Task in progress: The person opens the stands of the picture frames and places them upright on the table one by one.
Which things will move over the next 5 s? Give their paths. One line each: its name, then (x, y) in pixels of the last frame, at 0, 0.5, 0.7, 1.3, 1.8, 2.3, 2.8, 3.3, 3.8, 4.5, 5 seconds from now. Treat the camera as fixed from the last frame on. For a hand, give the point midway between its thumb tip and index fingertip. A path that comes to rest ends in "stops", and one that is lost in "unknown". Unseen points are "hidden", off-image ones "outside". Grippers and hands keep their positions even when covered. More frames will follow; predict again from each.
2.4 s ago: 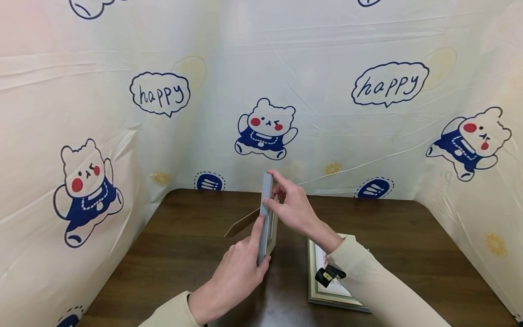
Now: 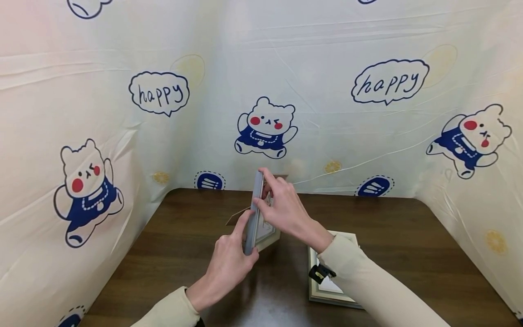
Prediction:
left hand: (248, 231) (246, 231) (245, 231) (245, 233) (242, 235) (242, 236) (240, 235) (237, 234) (235, 234) (233, 235) (231, 232)
right hand: (248, 185) (246, 186) (245, 186) (244, 186) (242, 186) (247, 183) (255, 182) (265, 184) (273, 180) (278, 178) (277, 179)

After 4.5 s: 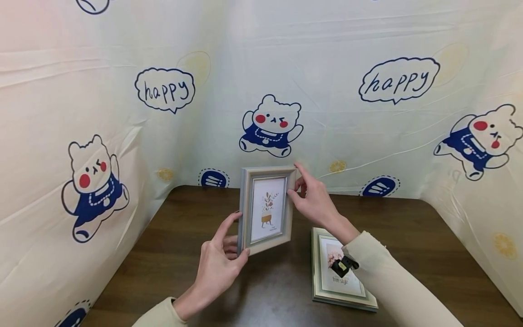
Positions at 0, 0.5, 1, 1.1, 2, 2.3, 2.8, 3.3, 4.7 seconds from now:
beige picture frame with potted plant print: (267, 209) (267, 208) (266, 208) (266, 209) (263, 209) (262, 209) (259, 212) (256, 214) (247, 219)
left hand: (238, 233) (236, 231) (235, 230) (235, 229) (229, 228) (228, 227) (225, 227) (223, 228) (214, 232)
right hand: (283, 177) (282, 177) (282, 181) (282, 181) (281, 184) (279, 185) (277, 187) (274, 191) (262, 198)

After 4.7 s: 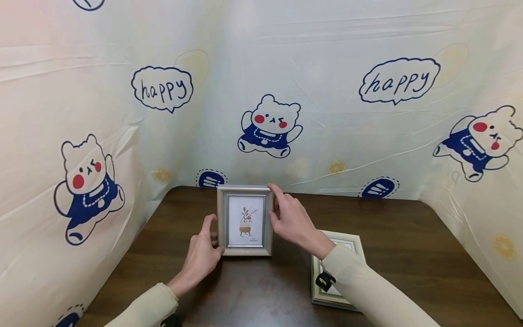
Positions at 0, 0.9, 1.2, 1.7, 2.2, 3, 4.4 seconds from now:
left hand: (212, 234) (212, 237) (212, 233) (212, 236) (215, 238) (210, 241) (245, 251)
right hand: (261, 199) (259, 201) (259, 200) (259, 199) (261, 200) (263, 201) (284, 224)

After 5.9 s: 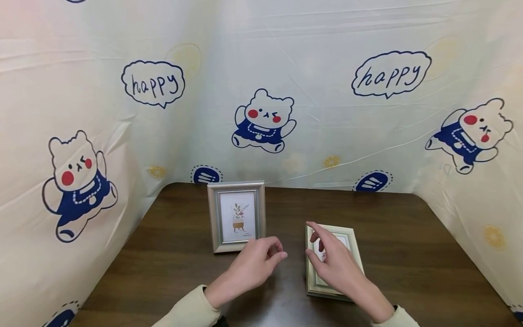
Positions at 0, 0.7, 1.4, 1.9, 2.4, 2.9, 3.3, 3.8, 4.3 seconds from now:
left hand: (278, 257) (286, 257) (298, 255) (301, 258) (300, 262) (301, 263) (305, 266) (305, 271) (306, 276)
right hand: (300, 238) (311, 241) (325, 246) (334, 248) (342, 246) (348, 249) stops

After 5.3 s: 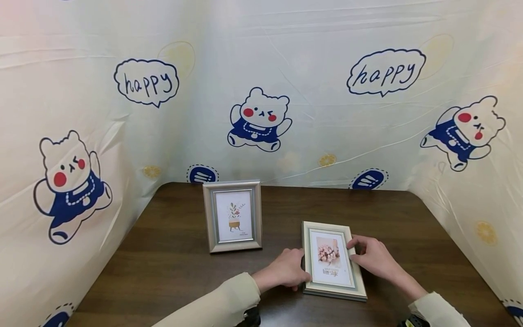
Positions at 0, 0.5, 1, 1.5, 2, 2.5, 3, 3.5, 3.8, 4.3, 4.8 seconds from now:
cream picture frame with pink flower print: (330, 259) (330, 258) (330, 257) (331, 256) (330, 253) (331, 251) (333, 249) (333, 247) (333, 245) (333, 241) (332, 239)
left hand: (301, 274) (298, 263) (299, 263) (299, 259) (300, 256) (300, 253) (303, 253) (303, 251) (303, 249) (303, 245) (303, 244)
right hand: (342, 253) (342, 254) (342, 252) (343, 249) (343, 249) (344, 247) (345, 246) (345, 244) (345, 241) (345, 237) (344, 234)

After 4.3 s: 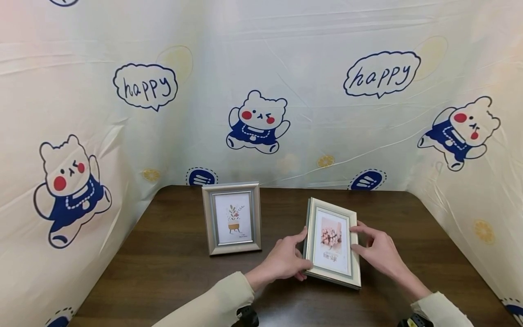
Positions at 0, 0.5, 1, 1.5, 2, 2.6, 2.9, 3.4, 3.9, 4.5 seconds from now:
cream picture frame with pink flower print: (332, 242) (331, 239) (332, 236) (332, 234) (334, 233) (335, 232) stops
left hand: (302, 246) (302, 245) (302, 243) (305, 242) (306, 241) (309, 242) (312, 242) (313, 243) stops
right hand: (344, 238) (343, 235) (343, 233) (344, 231) (344, 229) (345, 228) (345, 228) (345, 228) (345, 226) (343, 224)

